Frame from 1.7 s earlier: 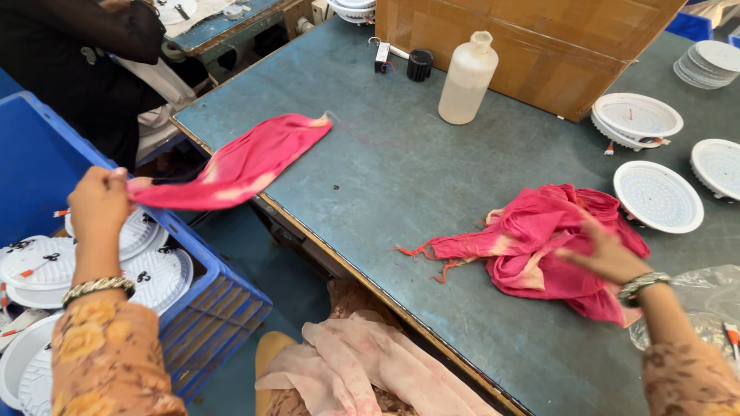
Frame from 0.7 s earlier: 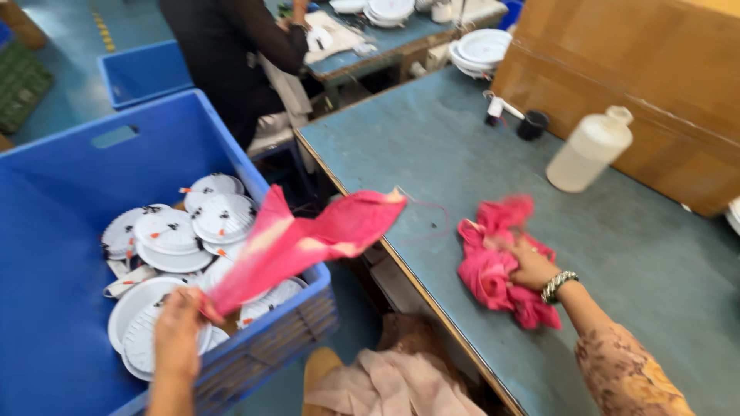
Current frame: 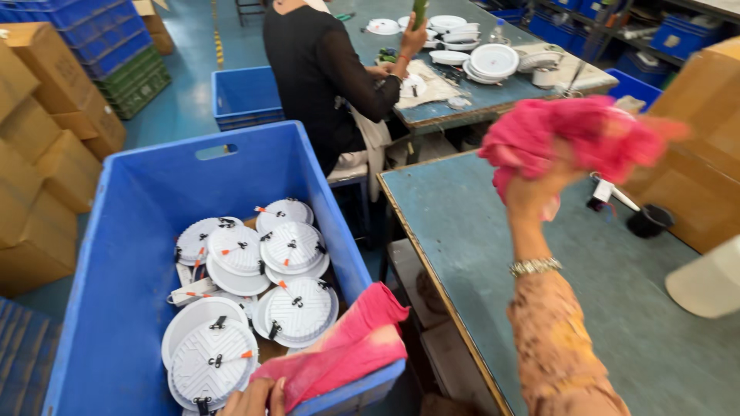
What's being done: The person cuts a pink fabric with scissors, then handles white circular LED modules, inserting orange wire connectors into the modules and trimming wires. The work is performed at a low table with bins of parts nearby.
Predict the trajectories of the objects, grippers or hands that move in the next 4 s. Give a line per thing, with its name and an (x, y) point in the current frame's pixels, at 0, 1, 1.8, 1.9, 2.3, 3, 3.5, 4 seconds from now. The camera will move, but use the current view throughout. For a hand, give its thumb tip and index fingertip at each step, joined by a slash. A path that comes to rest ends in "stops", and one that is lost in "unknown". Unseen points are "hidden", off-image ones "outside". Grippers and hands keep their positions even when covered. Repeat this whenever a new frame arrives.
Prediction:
small pink cloth strip: (345, 350) (328, 352) outside outside outside outside outside outside
large crumpled pink cloth: (567, 139) (474, 193) stops
left hand: (281, 379)/(272, 387) (224, 354)/(232, 364) outside/(522, 396) outside/(560, 407) outside outside outside outside
right hand: (487, 169)/(519, 146) (331, 381)/(309, 344) (650, 386)/(609, 368) (667, 408)/(619, 386) outside/(734, 397) (609, 408)/(577, 399) outside outside

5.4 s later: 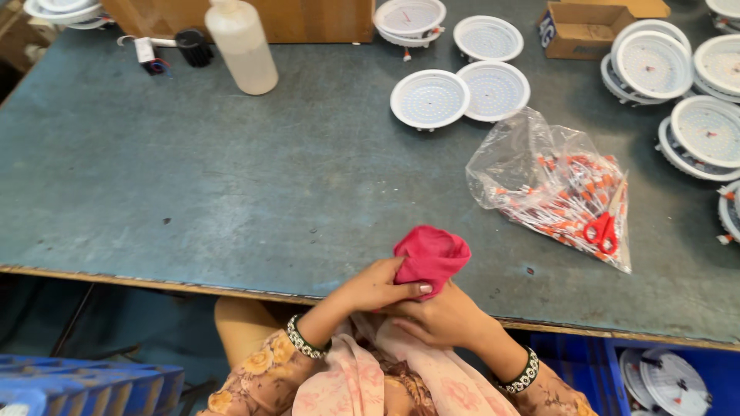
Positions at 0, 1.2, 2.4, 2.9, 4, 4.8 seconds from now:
small pink cloth strip: (430, 257) (370, 319) (374, 225) (377, 256) (424, 249) (427, 283)
left hand: (421, 282)/(419, 270) (372, 325)/(397, 321) (302, 262)/(347, 221) (286, 293)/(336, 256) (416, 262)/(423, 240) (448, 308)/(453, 280)
right hand: (399, 324)/(388, 308) (368, 410)/(356, 402) (386, 250)/(379, 232) (406, 249)/(373, 246) (436, 272)/(436, 248) (462, 254)/(447, 255)

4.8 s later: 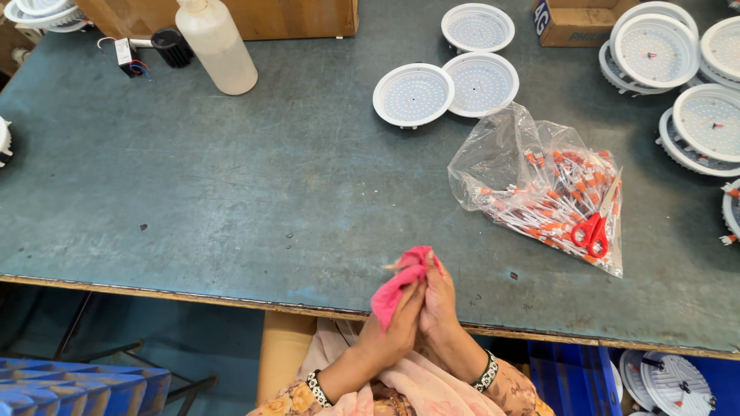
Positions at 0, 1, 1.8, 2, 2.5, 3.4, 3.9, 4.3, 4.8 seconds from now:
small pink cloth strip: (400, 283) (460, 227) (454, 230) (459, 241) (448, 247) stops
red-handled scissors: (594, 226) (594, 226) (594, 226) (594, 226) (597, 215) (381, 280) (379, 293) (386, 293) (397, 313)
white round LED module: (413, 95) (412, 91) (358, 204) (353, 232) (346, 229) (308, 233) (310, 232) (313, 233) (331, 239)
left hand: (416, 311)/(420, 283) (428, 146)/(431, 112) (346, 245)/(376, 227) (339, 277)/(368, 261) (347, 261)/(363, 241) (286, 248)/(279, 224) (292, 256)/(283, 230) (299, 262)/(290, 234) (321, 280)/(320, 259)
right hand: (433, 254)/(419, 256) (446, 268)/(467, 229) (447, 267)/(461, 237) (469, 261)/(474, 244) (548, 216)/(586, 198) (370, 311)/(373, 296) (364, 325)/(367, 310) (374, 319)/(376, 309) (379, 341)/(383, 333)

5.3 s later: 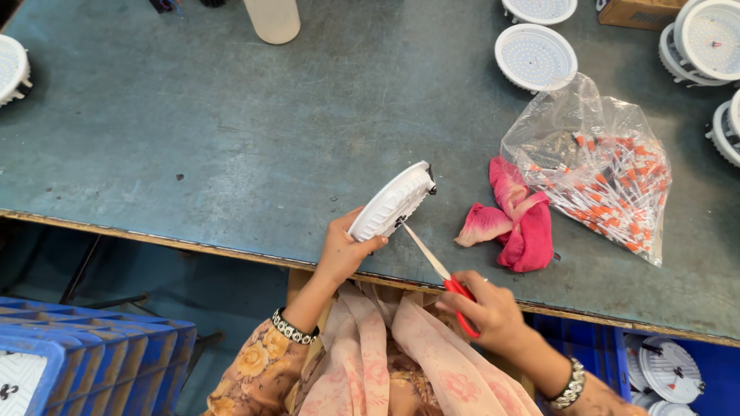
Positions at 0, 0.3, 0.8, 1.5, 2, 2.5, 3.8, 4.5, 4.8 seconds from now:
red-handled scissors: (449, 281) (454, 265) (450, 271) (471, 231) (451, 216) stops
white round LED module: (392, 202) (383, 201) (387, 203) (350, 198) (359, 201) (360, 204) (218, 248) (194, 312) (251, 310)
wire with orange connector: hidden hidden hidden hidden hidden hidden (573, 122) (539, 190) (476, 232)
left hand: (383, 238)/(383, 214) (375, 235)/(375, 212) (378, 238)/(378, 213) (348, 227)/(341, 203) (356, 235)/(352, 216) (359, 236)/(355, 220) (231, 292)/(213, 267) (202, 351)/(180, 317) (245, 344)/(233, 311)
right hand: (443, 306)/(450, 294) (457, 285)/(459, 276) (450, 289)/(448, 281) (461, 264)/(470, 237) (508, 201)/(496, 181) (542, 177)/(535, 173) (570, 134)/(570, 129) (531, 195)/(524, 183) (473, 227)/(462, 205)

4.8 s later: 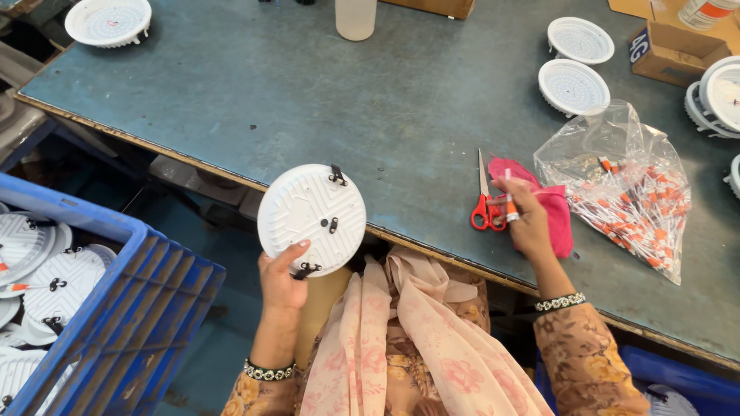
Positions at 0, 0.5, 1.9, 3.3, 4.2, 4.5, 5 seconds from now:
white round LED module: (312, 220) (344, 200) (463, 171) (452, 167) (460, 173) (465, 175) (469, 172)
wire with orange connector: (510, 203) (458, 198) (481, 196) (474, 190) (484, 197) (485, 198) (478, 206)
left hand: (304, 243)/(296, 219) (332, 221)/(326, 197) (448, 200)/(449, 188) (440, 199)/(440, 187) (446, 204)/(445, 194) (449, 206)/(450, 192) (449, 205)/(455, 188)
right hand: (508, 199)/(501, 179) (460, 208)/(457, 176) (477, 214)/(473, 206) (468, 207)/(468, 203) (466, 206)/(468, 202) (466, 207)/(472, 203) (463, 218)/(462, 218)

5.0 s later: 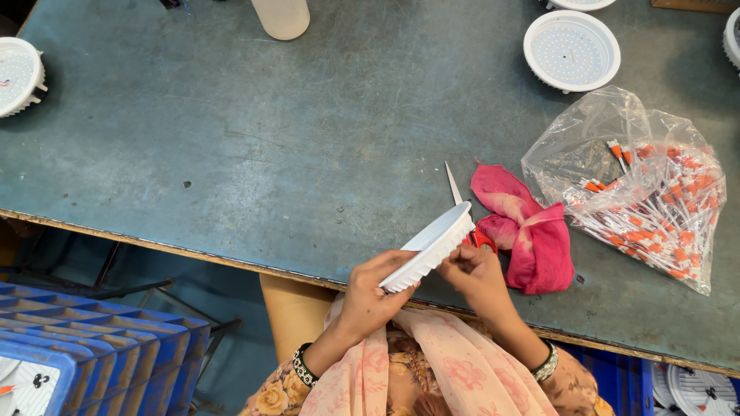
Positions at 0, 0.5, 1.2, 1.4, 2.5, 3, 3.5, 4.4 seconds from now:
red-handled scissors: (476, 233) (476, 233) (476, 233) (476, 233) (476, 233) (476, 233) (476, 233) (467, 245)
white round LED module: (428, 247) (427, 245) (433, 259) (437, 260) (491, 50) outside outside outside
white round LED module: (582, 3) (582, 3) (582, 3) (582, 3) (582, 3) (582, 3) outside (341, 162)
wire with orange connector: (453, 262) (458, 281) (464, 306) (469, 314) hidden hidden outside outside
left hand: (413, 281)/(418, 257) (409, 284)/(419, 257) (415, 302)/(434, 283) (414, 305)/(433, 285) (395, 245)/(384, 213) unknown
right hand: (441, 267)/(440, 266) (439, 272)/(436, 264) (454, 279)/(447, 265) (461, 269)/(441, 268) (508, 58)/(507, 56) outside (506, 17)/outside (464, 270)/(485, 239)

